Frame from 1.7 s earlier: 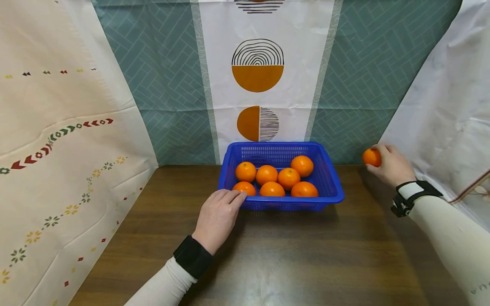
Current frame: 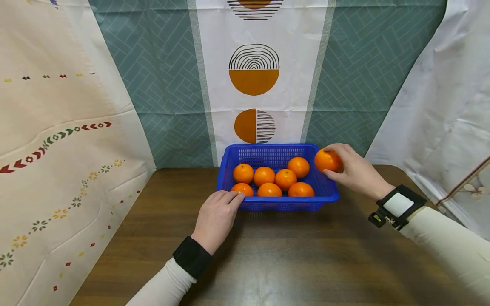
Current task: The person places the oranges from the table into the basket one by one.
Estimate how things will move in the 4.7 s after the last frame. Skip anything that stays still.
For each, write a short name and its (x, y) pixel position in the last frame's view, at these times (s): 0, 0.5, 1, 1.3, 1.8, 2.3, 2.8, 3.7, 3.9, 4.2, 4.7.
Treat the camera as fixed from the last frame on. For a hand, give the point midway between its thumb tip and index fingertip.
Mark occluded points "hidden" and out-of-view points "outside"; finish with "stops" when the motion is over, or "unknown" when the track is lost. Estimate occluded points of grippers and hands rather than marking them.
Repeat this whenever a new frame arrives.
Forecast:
orange: (328, 162) (301, 165) (294, 164) (289, 164) (289, 162) (289, 162) (289, 162) (288, 160) (286, 158) (278, 163) (278, 163)
right hand: (323, 162) (297, 166) (288, 164) (283, 163) (282, 162) (282, 163) (282, 161) (283, 161) (283, 161) (285, 161) (290, 163)

